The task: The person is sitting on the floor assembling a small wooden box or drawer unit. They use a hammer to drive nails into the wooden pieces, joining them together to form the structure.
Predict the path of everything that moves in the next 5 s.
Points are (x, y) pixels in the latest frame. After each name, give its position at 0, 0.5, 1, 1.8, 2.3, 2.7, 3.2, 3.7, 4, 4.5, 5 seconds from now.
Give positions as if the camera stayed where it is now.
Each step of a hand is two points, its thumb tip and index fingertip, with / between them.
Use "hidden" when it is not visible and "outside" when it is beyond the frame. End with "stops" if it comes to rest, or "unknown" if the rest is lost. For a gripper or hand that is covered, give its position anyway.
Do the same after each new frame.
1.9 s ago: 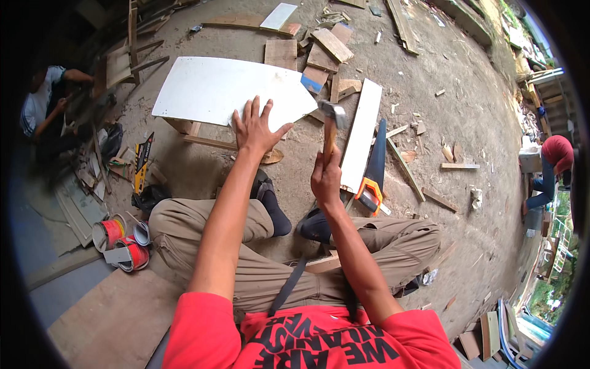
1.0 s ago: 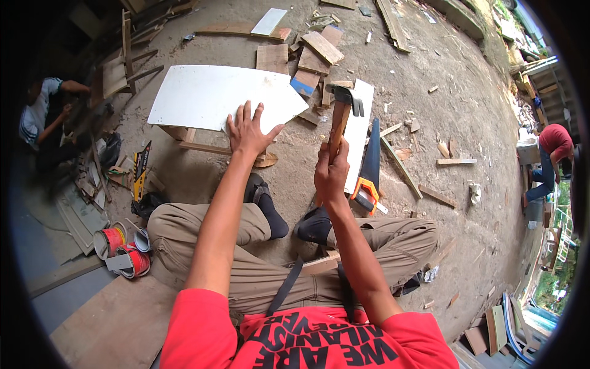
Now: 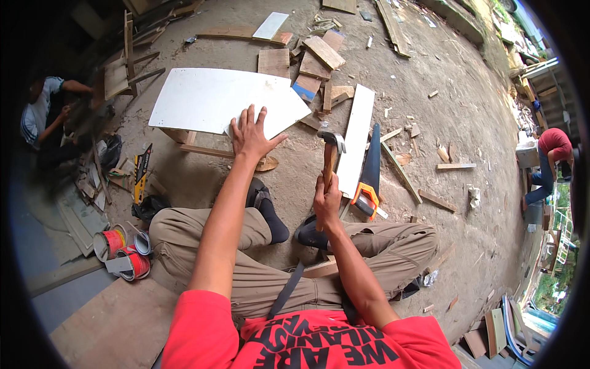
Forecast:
claw hammer with wooden handle: (328, 168) (325, 147) (323, 176) (353, 172) (353, 235) (362, 240) (368, 238) (357, 241) (355, 248) (346, 250) (344, 251)
small white rectangular board: (281, 112) (282, 112) (281, 112) (291, 126) (312, 181) (315, 179) (328, 178) (328, 181) (335, 186) (327, 191) (330, 189)
left hand: (285, 137)/(264, 107) (286, 135)/(265, 106) (287, 133)/(267, 106) (293, 131)/(293, 116) (300, 197)/(307, 170) (298, 199)/(306, 172) (304, 206)/(315, 177) (298, 208)/(312, 175) (298, 212)/(316, 181) (296, 215)/(309, 185) (298, 212)/(311, 182)
right hand: (321, 178)/(326, 172) (320, 156)/(321, 153) (318, 180)/(318, 186) (351, 181)/(343, 176) (360, 245)/(353, 249) (374, 251)/(360, 250) (377, 255)/(361, 241) (363, 261)/(348, 244) (367, 268)/(349, 258) (355, 268)/(339, 258) (352, 267)/(337, 255)

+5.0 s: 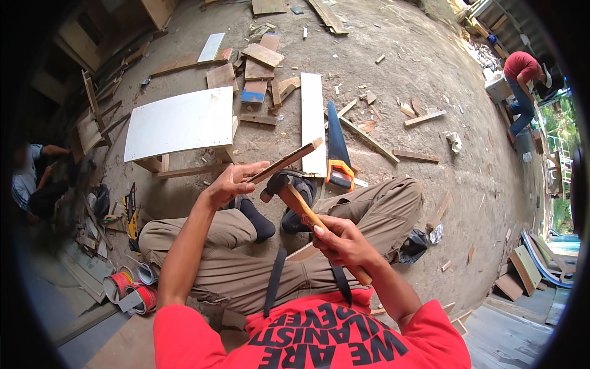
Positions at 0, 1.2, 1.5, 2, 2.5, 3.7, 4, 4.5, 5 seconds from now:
claw hammer with wooden handle: (306, 213) (402, 270) (400, 263) (398, 263) (400, 263) (404, 260) (417, 264) (420, 266) (414, 266)
small white rectangular board: (282, 163) (440, 232) (432, 227) (431, 232) (430, 229) (433, 235) stops
left hand: (253, 189)/(267, 165) (436, 228)/(435, 239) (433, 223)/(428, 235) (430, 227)/(425, 240) (428, 220)/(423, 236) (427, 234)/(423, 241) (431, 236)/(424, 242) (439, 238)/(434, 239) (436, 244)/(430, 238)
right hand: (317, 226)/(303, 221) (396, 274)/(402, 274) (392, 266)/(397, 269) (390, 266)/(395, 269) (394, 263)/(398, 267) (398, 258)/(398, 262) (415, 262)/(404, 266) (419, 266)/(406, 272) (411, 265)/(400, 272)

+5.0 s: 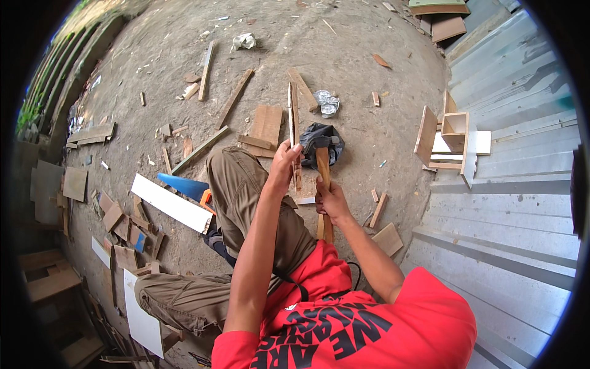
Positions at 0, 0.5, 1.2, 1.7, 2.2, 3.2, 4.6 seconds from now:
claw hammer with wooden handle: (324, 173) (326, 177) (315, 157) (342, 144) (241, 156) (177, 264) (163, 265)
small white rectangular board: (294, 135) (292, 138) (294, 140) (266, 144) (160, 194) (148, 279) (150, 280)
left hand: (298, 145)/(299, 140) (297, 147)/(296, 146) (299, 152)/(295, 144) (266, 156)/(280, 149) (167, 208)/(168, 188) (167, 279)/(147, 285) (167, 290)/(148, 287)
right hand: (319, 177)/(321, 192) (320, 176)/(325, 192) (303, 162)/(303, 166) (333, 142)/(336, 151) (228, 169)/(241, 173) (178, 268)/(180, 262) (163, 268)/(159, 261)

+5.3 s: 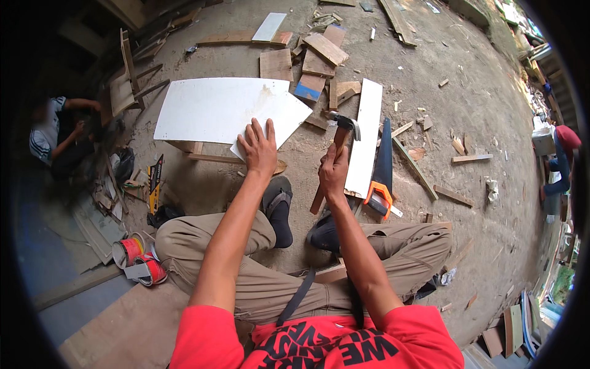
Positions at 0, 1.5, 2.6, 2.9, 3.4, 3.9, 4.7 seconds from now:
claw hammer with wooden handle: (336, 148) (329, 137) (323, 140) (329, 137) (353, 197) (371, 237) (374, 245)
small white rectangular board: (279, 121) (277, 120) (278, 120) (279, 118) (287, 131) (313, 176) (326, 180)
left hand: (266, 149)/(267, 120) (268, 148)/(266, 119) (269, 148)/(268, 119) (269, 144)/(268, 119) (261, 166)/(280, 130) (268, 206)/(304, 167) (292, 218)/(316, 172)
right hand: (329, 146)/(326, 152) (323, 137)/(326, 143) (324, 136)/(327, 142) (325, 139)/(329, 145) (344, 187)/(342, 198) (360, 240)/(348, 238) (366, 253)/(352, 247)

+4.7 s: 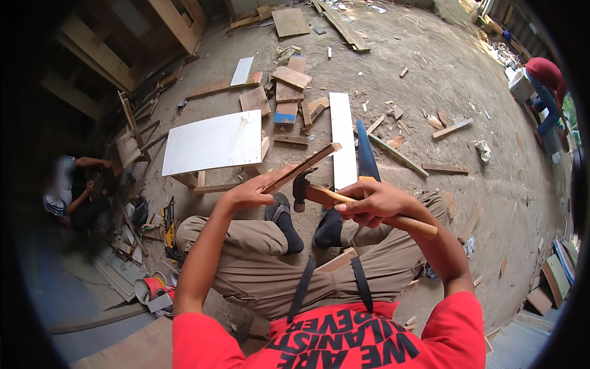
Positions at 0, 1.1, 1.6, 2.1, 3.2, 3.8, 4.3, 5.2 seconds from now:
claw hammer with wooden handle: (346, 203) (348, 210) (354, 192) (370, 212) (344, 253) (371, 275) (376, 258) (450, 224)
small white rectangular board: (299, 169) (310, 177) (309, 175) (320, 192) (297, 231) (325, 262) (316, 243) (322, 214)
left hand: (277, 203)/(291, 167) (295, 194)/(296, 175) (312, 218)/(304, 181) (305, 239)/(309, 184) (291, 191)/(302, 223) (321, 219)/(325, 249) (318, 210)/(321, 234) (330, 186)/(330, 208)
right hand: (338, 208)/(329, 212) (340, 210)/(343, 220) (346, 200)/(350, 180) (364, 219)/(364, 223) (342, 258)/(347, 266) (371, 286)/(371, 292) (404, 283)/(404, 268) (473, 250)/(469, 243)

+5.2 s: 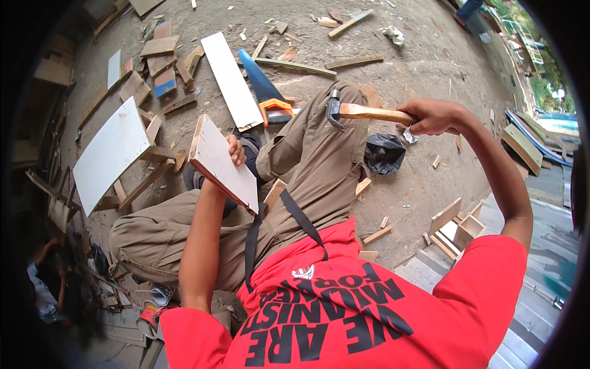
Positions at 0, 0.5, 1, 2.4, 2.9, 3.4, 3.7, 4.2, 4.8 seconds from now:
claw hammer with wooden handle: (373, 113) (399, 173) (386, 169) (403, 144) (355, 79) (272, 108) (362, 103) (399, 150) (344, 115)
small white rectangular board: (224, 164) (263, 150) (281, 138) (283, 69) stops
small wooden shelf unit with compartments: (458, 230) (458, 230) (458, 230) (458, 230) (458, 230) (458, 230) (458, 230) (458, 229) (474, 182)
left hand: (219, 131)/(228, 153) (270, 113)/(271, 140) (293, 98)/(293, 126) (273, 77)/(284, 88) (231, 120)/(241, 126) (275, 98)/(280, 102) (365, 94)/(369, 95) (410, 134)/(405, 149) (357, 88)/(354, 106)
right hand: (414, 134)/(406, 127) (397, 184)/(401, 186) (376, 179)/(379, 183) (390, 148)/(387, 155) (341, 98)/(343, 104) (283, 113)/(277, 120) (438, 166)/(440, 162) (456, 243)/(462, 250) (491, 209)/(494, 205)

